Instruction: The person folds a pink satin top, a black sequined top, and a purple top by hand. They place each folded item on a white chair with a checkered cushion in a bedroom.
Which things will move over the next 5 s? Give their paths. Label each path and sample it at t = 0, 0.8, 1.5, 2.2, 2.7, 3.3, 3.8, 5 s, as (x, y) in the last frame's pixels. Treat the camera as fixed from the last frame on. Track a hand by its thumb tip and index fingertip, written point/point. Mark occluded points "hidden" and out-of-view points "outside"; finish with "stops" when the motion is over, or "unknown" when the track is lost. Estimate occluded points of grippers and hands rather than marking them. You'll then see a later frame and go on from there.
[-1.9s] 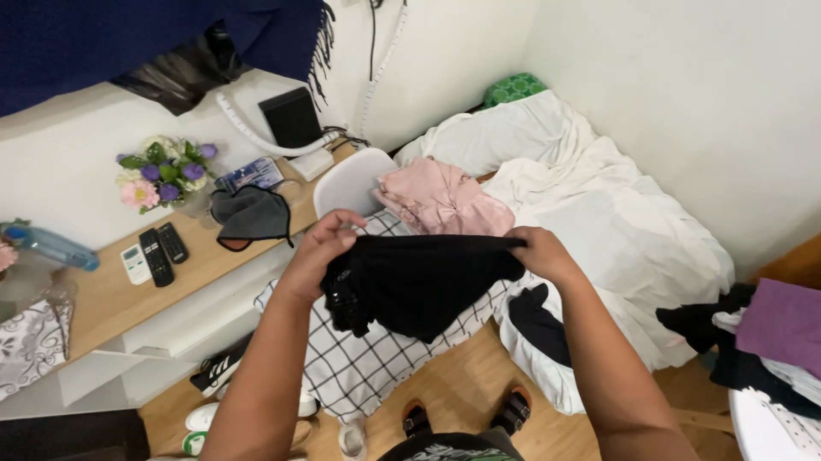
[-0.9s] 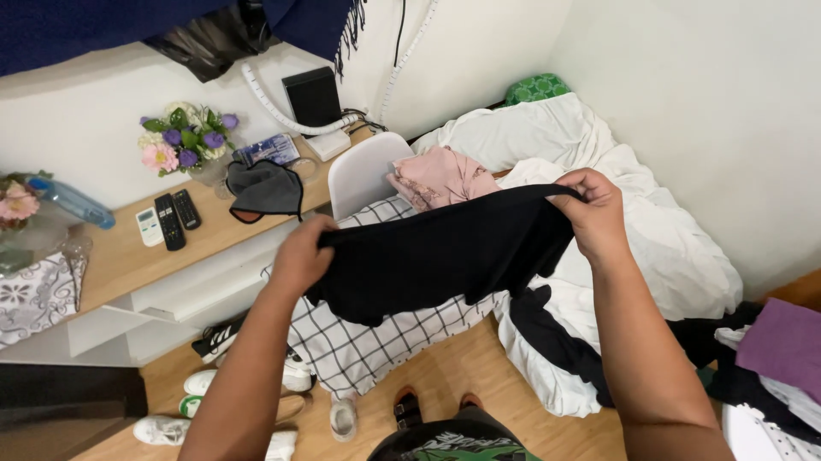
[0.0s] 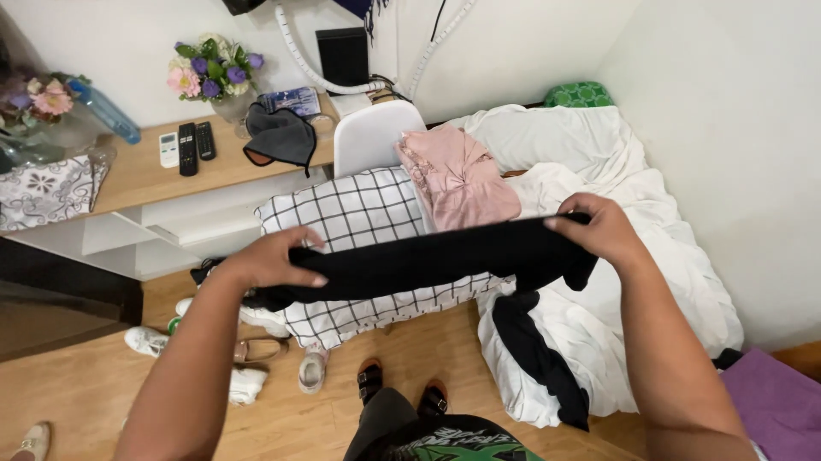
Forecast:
black sequined top: (423, 262) (373, 197) (398, 213) (411, 212) (411, 207) (410, 210) (410, 206) (418, 212)
left hand: (316, 283)/(321, 249) (240, 142)/(228, 135) (328, 283)/(340, 250) (324, 245)/(335, 233) (342, 219)/(348, 213) (342, 210)/(353, 209) (346, 225)/(351, 224) (324, 234)/(337, 233)
right hand: (553, 225)/(561, 221) (547, 145)/(550, 132) (482, 246)/(499, 246) (473, 265)/(472, 270) (442, 253)/(429, 262) (470, 261)/(471, 260) (569, 253)/(590, 255) (571, 245)/(576, 239)

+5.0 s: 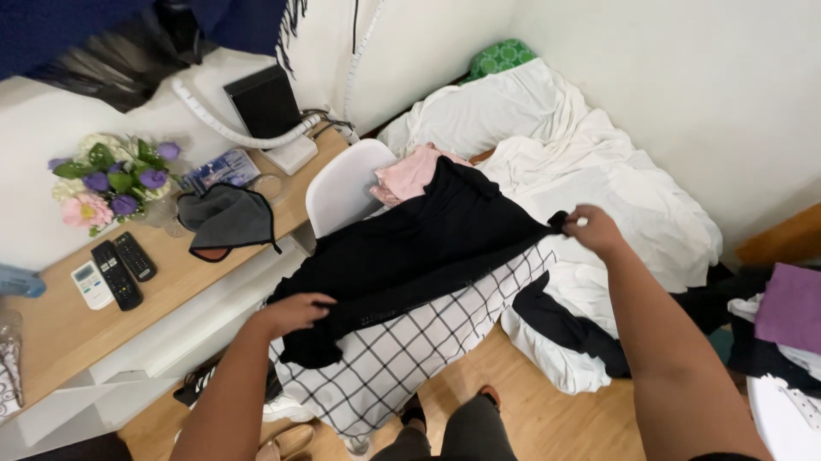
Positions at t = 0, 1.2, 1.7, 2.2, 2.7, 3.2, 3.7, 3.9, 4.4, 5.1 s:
black sequined top: (410, 254) (411, 259) (403, 259) (405, 261) (413, 260) (412, 274) (419, 268) (409, 279) (412, 281) (416, 275)
left hand: (324, 319)/(335, 309) (334, 319)/(327, 304) (324, 254)/(328, 243) (332, 257)/(332, 244) (311, 255)/(306, 246) (334, 311)/(343, 299) (398, 301)/(393, 274) (439, 281)/(445, 253) (506, 270)/(519, 235) (516, 274)/(518, 225)
right hand: (568, 229)/(570, 221) (532, 199)/(534, 195) (466, 190)/(466, 171) (485, 177)/(484, 171) (539, 168)/(529, 160) (560, 209)/(552, 197) (551, 220)/(559, 214) (534, 224)/(522, 244) (543, 234)/(532, 234) (550, 220)/(539, 220)

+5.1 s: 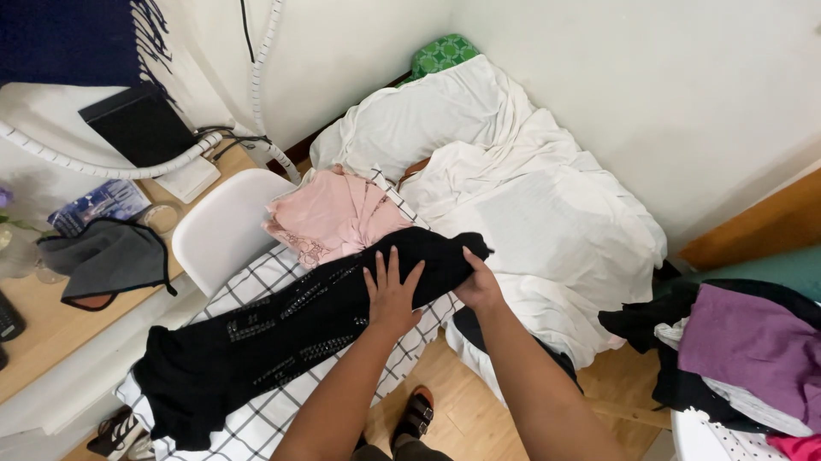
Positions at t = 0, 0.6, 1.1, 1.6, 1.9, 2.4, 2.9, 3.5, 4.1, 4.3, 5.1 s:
black sequined top: (308, 323) (296, 325) (212, 378) (208, 361) (209, 356) (217, 347) (194, 357) (83, 407) (215, 364) (346, 309) (336, 209)
left hand: (421, 316)/(422, 260) (394, 300)/(391, 265) (232, 298)/(273, 307) (210, 358)/(216, 332) (172, 371)/(180, 331) (188, 353)/(169, 333) (163, 360)/(145, 330) (194, 324)/(225, 335) (202, 266)/(231, 261) (322, 245)/(350, 233) (284, 160)/(307, 153)
right hand: (465, 249)/(456, 248) (449, 245)/(456, 233) (293, 328)/(301, 300) (289, 342)/(279, 327) (318, 321)/(333, 302) (322, 312)/(342, 294) (300, 316)/(312, 308) (165, 421)/(160, 404) (391, 356)/(378, 348) (448, 340)/(443, 320) (407, 269)/(414, 250)

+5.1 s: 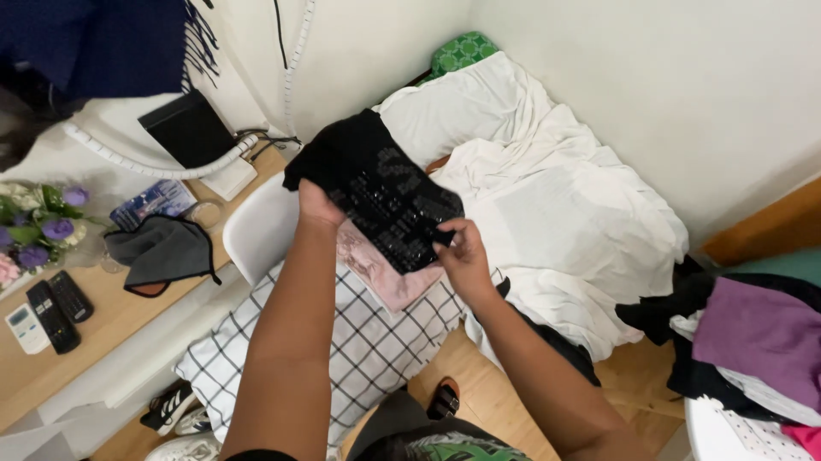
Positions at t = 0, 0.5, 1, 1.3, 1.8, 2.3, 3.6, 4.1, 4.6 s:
black sequined top: (375, 190) (369, 227) (370, 223) (366, 231) (371, 234) (376, 244) (368, 231) stops
purple top: (763, 336) (763, 336) (763, 336) (763, 336) (763, 336) (763, 336) (763, 336) (763, 336) (751, 318)
pink satin top: (382, 271) (382, 271) (382, 271) (382, 271) (373, 290) (374, 302) (428, 218) stops
left hand: (321, 150)/(341, 144) (334, 215)/(325, 212) (331, 221)/(322, 205) (332, 238)/(289, 221) (364, 244)/(335, 257) (372, 273)/(363, 259) (606, 312)/(630, 292) (707, 351)/(745, 335) (746, 348)/(778, 326)
right hand: (436, 248)/(443, 229) (421, 272)/(428, 240) (425, 241)/(429, 223) (431, 262)/(441, 246) (400, 249)/(429, 217) (423, 268)/(427, 235) (672, 316)/(685, 295) (805, 344)/outside (782, 339)/(809, 332)

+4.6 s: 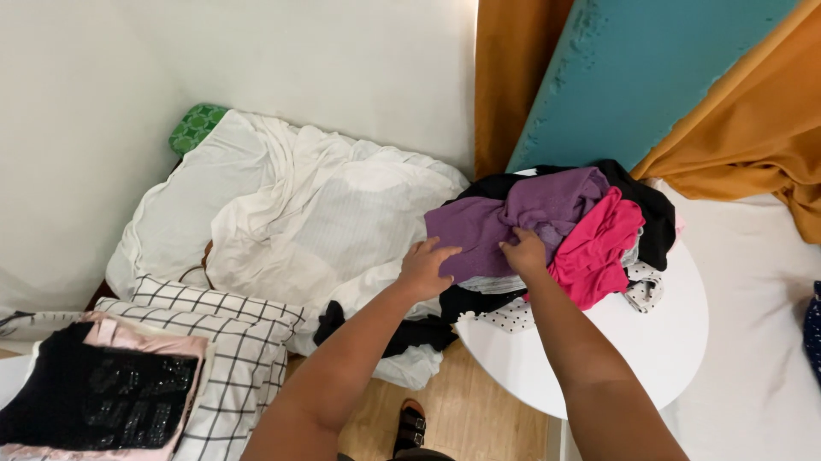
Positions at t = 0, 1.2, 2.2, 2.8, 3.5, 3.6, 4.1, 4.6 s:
purple top: (513, 224) (385, 269) (229, 331) (232, 314) (197, 371) (198, 364) (221, 322) (213, 388)
left hand: (450, 281)/(460, 250) (288, 259)/(299, 242) (34, 395)/(60, 377) outside outside outside outside outside
right hand: (500, 244)/(515, 226) (372, 292)/(363, 293) (100, 415)/(77, 362) (101, 329)/(113, 338) (85, 421)/(74, 403) (129, 383)/(118, 370) (154, 263)/(145, 252) (58, 457)/(28, 429)

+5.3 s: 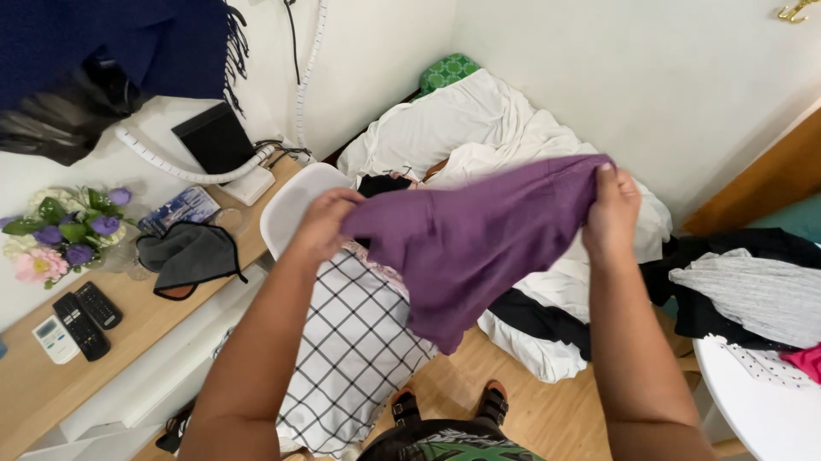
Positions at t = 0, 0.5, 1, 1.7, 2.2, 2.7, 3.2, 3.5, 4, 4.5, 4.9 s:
purple top: (464, 243) (463, 248) (438, 276) (471, 285) (494, 318) (453, 300) (397, 275) (378, 268) (383, 265) stops
left hand: (352, 206)/(358, 198) (331, 192)/(319, 178) (443, 212)/(442, 192) (475, 323)/(483, 272) (530, 279)/(534, 273) (424, 290)/(422, 255) (264, 279)/(239, 242) (299, 234)/(277, 207) (278, 250)/(257, 235) (384, 361)/(377, 318) (353, 362)/(349, 347)
right hand: (597, 167)/(589, 183) (581, 190)/(575, 196) (455, 277)/(433, 236) (548, 211)/(537, 200) (552, 272)/(546, 256) (550, 320)/(542, 307) (551, 191)/(549, 172) (464, 184)/(488, 162) (495, 256)/(503, 257) (477, 286)/(467, 289) (525, 294)/(529, 284)

